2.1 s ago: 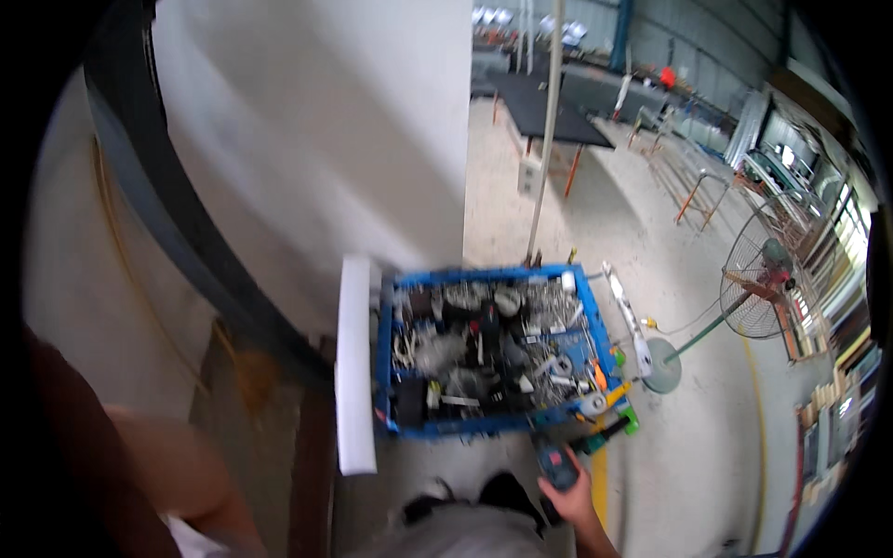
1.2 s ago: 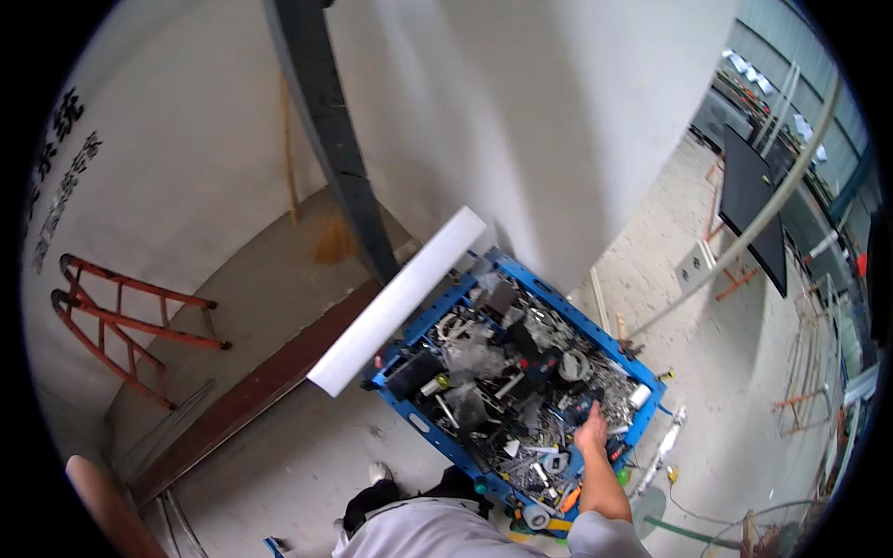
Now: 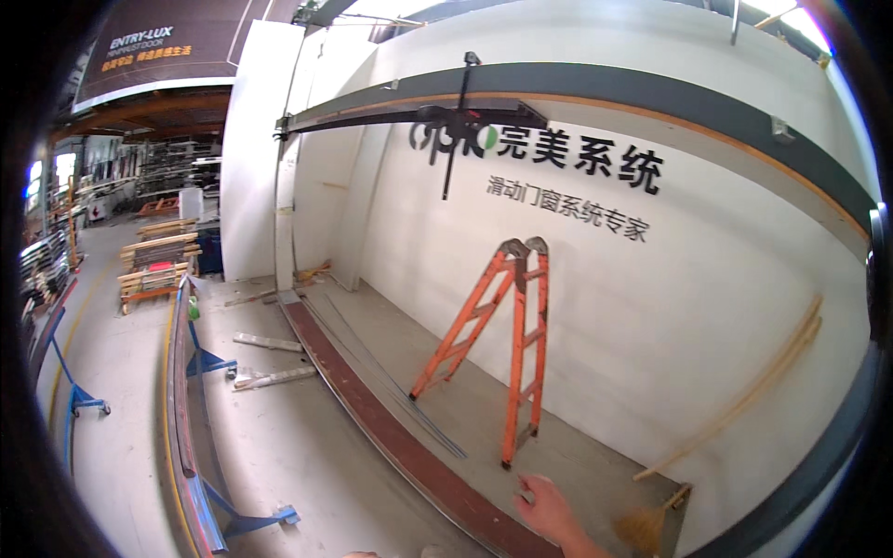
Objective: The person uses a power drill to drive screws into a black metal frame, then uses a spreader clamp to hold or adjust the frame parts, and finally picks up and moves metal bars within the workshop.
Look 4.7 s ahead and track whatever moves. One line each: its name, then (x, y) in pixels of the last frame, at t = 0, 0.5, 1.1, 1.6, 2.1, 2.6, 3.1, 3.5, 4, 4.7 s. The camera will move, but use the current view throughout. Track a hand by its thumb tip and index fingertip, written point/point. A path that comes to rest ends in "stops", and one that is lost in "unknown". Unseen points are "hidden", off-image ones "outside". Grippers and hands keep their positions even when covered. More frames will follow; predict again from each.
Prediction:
black bar clamp with red pads: (458, 120) (458, 120) (454, 108) (479, 113) (453, 114) (448, 134) (332, 273) (286, 322) (248, 301) (229, 275)
left hand: outside (349, 508)/(342, 514) (304, 418)/(299, 423) (298, 387)/(295, 393) (300, 369)/(298, 371) (308, 380)/(305, 385) (315, 328)/(323, 330) (280, 324)/(285, 326) (246, 303)/(250, 302) (226, 275)/(227, 275)
right hand: (511, 496)/(519, 478) (435, 167)/(448, 133) (453, 113)/(460, 101) (475, 109)/(482, 99) (449, 113)/(453, 109) (445, 129)/(446, 125) (336, 258)/(338, 259) (295, 306)/(291, 310) (252, 286)/(250, 291) (258, 276)/(262, 278)

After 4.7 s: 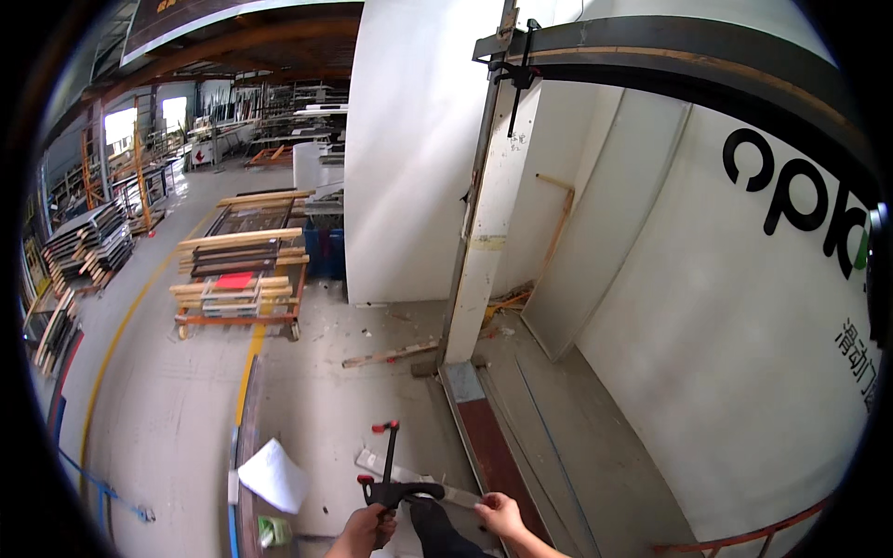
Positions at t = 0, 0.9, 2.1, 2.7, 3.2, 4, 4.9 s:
black bar clamp with red pads: (391, 492) (371, 322) hidden hidden (464, 372) outside hidden
black bar clamp with red pads: (518, 73) (518, 73) (534, 85) (506, 123) (461, 406) outside hidden
left hand: (384, 508)/(390, 514) (369, 339)/(377, 339) (405, 320)/(398, 319) (406, 324)/(402, 323) (462, 361)/(458, 355) outside unknown
right hand: (476, 506)/(483, 501) (472, 115)/(471, 95) (546, 93)/(549, 80) (523, 144)/(521, 124) (460, 386)/(456, 406) outside unknown

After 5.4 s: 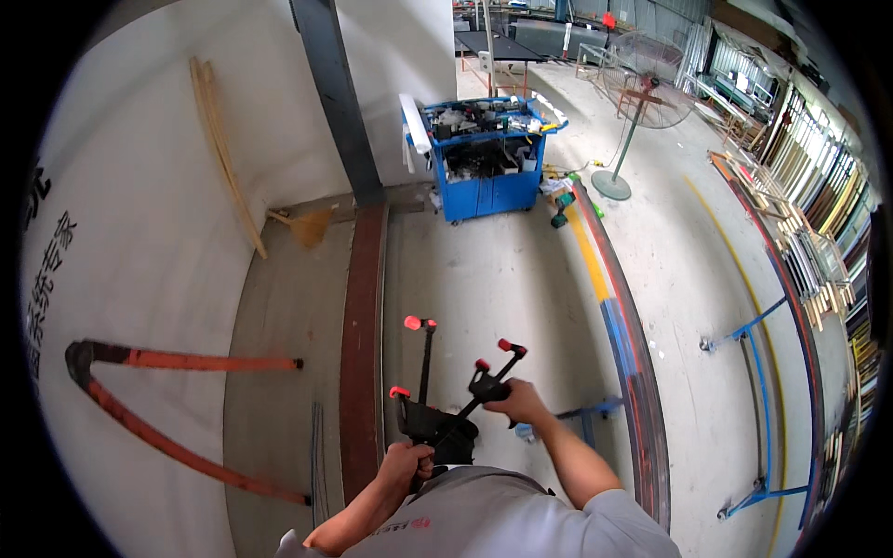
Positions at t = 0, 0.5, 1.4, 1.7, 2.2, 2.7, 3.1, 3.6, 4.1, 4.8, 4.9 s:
black bar clamp with red pads: (423, 421) (376, 264) (313, 184) (305, 196) (309, 250) (314, 206) (330, 169) (328, 156) (329, 151) (324, 175) (324, 176)
black bar clamp with red pads: (488, 389) (454, 215) (366, 105) (362, 109) (391, 141) (392, 144) (354, 152) (343, 158) (362, 154) (396, 144) (397, 145)
left hand: (430, 448)/(423, 453) (373, 288)/(368, 288) (310, 191)/(310, 196) (299, 202)/(301, 205) (313, 252)/(313, 252) (319, 207)/(318, 205) (331, 171)/(329, 171) (338, 158)/(337, 160) (331, 151)/(332, 157) (327, 171)/(329, 177) (327, 172)/(329, 178)
right hand: (483, 409)/(501, 399) (458, 224)/(450, 229) (375, 107)/(356, 120) (373, 109)/(355, 119) (398, 138)/(393, 145) (396, 144)/(396, 150) (355, 158)/(356, 163) (345, 164)/(354, 164) (363, 160)/(366, 164) (400, 142)/(398, 149) (400, 142)/(398, 149)

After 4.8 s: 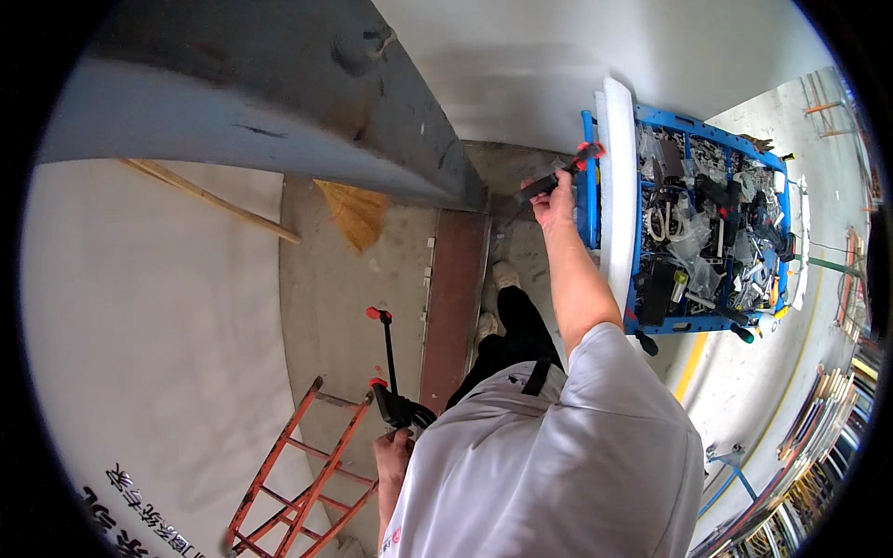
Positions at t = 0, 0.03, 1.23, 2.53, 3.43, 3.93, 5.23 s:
black bar clamp with red pads: (396, 407) (397, 408) (406, 404) (411, 393) (423, 383) (484, 413) (665, 414)
black bar clamp with red pads: (547, 183) (547, 184) (549, 168) (549, 141) (559, 126) stops
white foam strip: (618, 199) (618, 199) (618, 199) (618, 199) (616, 213) (717, 275) (717, 275)
left hand: (407, 431)/(413, 437) (407, 433)/(413, 438) (410, 432)/(415, 439) (414, 423)/(419, 430) (416, 413)/(419, 422) (455, 417)/(460, 425) (521, 343)/(524, 322)
right hand: (554, 170)/(546, 177) (555, 170)/(545, 176) (559, 153)/(556, 156) (580, 122)/(564, 127) (603, 264)/(645, 236) (544, 384)/(539, 359) (653, 385)/(619, 367)

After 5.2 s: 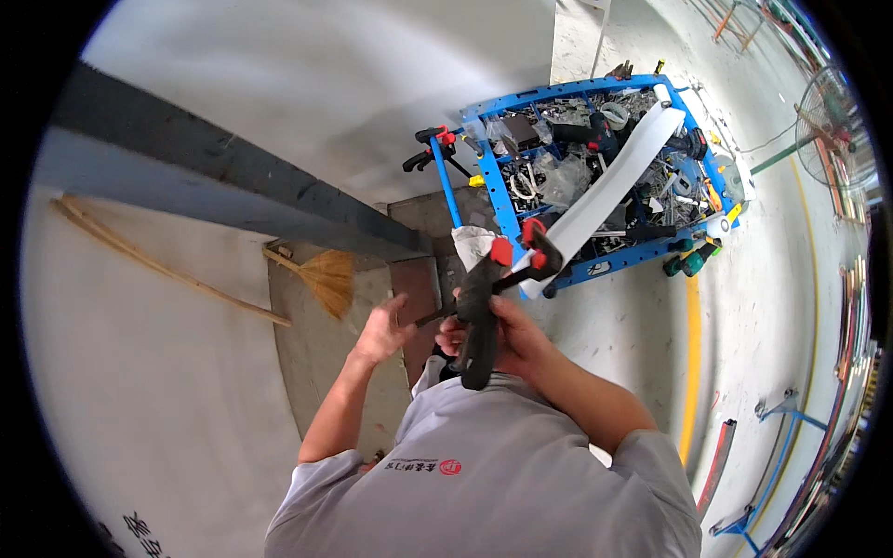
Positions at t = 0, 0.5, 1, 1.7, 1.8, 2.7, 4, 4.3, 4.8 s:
black bar clamp with red pads: (481, 304) (425, 211) (450, 201) (449, 204) (449, 204) (449, 204) hidden hidden hidden
left hand: (409, 319)/(407, 301) (427, 209)/(420, 205) (445, 202)/(438, 191) (439, 116)/(436, 124) (441, 124)/(435, 134) (447, 138)/(442, 145) (553, 357)/(561, 351) (589, 441)/(593, 431) (607, 550)/(612, 544)
right hand: (494, 297)/(459, 294) (407, 236)/(412, 239) (422, 220)/(429, 220) (408, 175)/(413, 186) (415, 170)/(420, 181) (423, 157)/(438, 156) (543, 427)/(542, 423) (551, 488)/(546, 480) (504, 547)/(496, 541)

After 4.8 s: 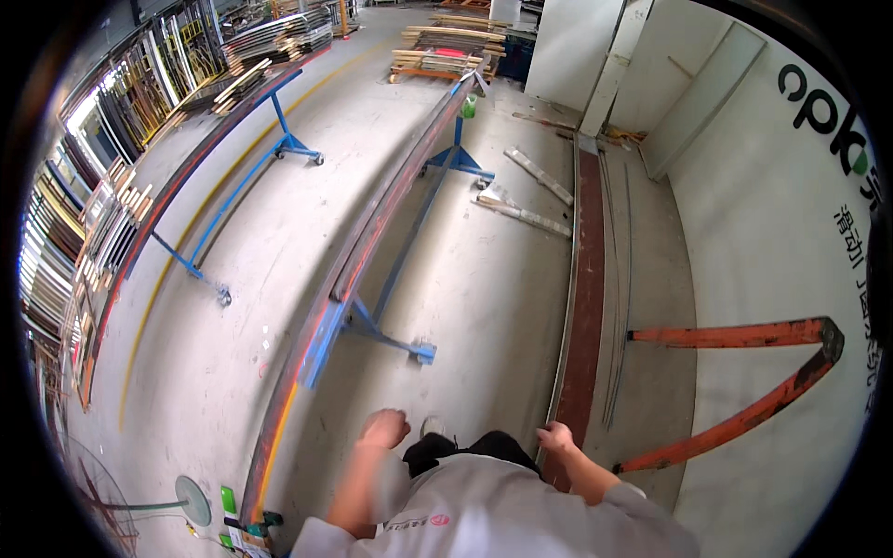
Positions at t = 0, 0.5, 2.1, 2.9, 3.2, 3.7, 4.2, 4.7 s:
white paper sheets: (476, 82) (476, 82) (450, 58) (385, 163) (394, 160) (388, 154) (386, 149) (381, 149)
long black metal bar: (391, 195) (391, 195) (391, 195) (440, 165) (429, 172) (420, 183) (423, 185) (424, 176)
left hand: (407, 427)/(399, 425) (437, 288)/(429, 290) (430, 85)/(419, 79) (405, 166)/(404, 175) (405, 162)/(407, 169) (403, 156)/(407, 163) (401, 152)/(402, 156) (401, 153)/(402, 157)
right hand: (537, 433)/(543, 432) (556, 384)/(558, 390) (445, 74)/(445, 72) (458, 113)/(444, 109) (458, 112)/(453, 108) (442, 139)/(435, 138) (440, 139)/(430, 141) (465, 100)/(457, 99)

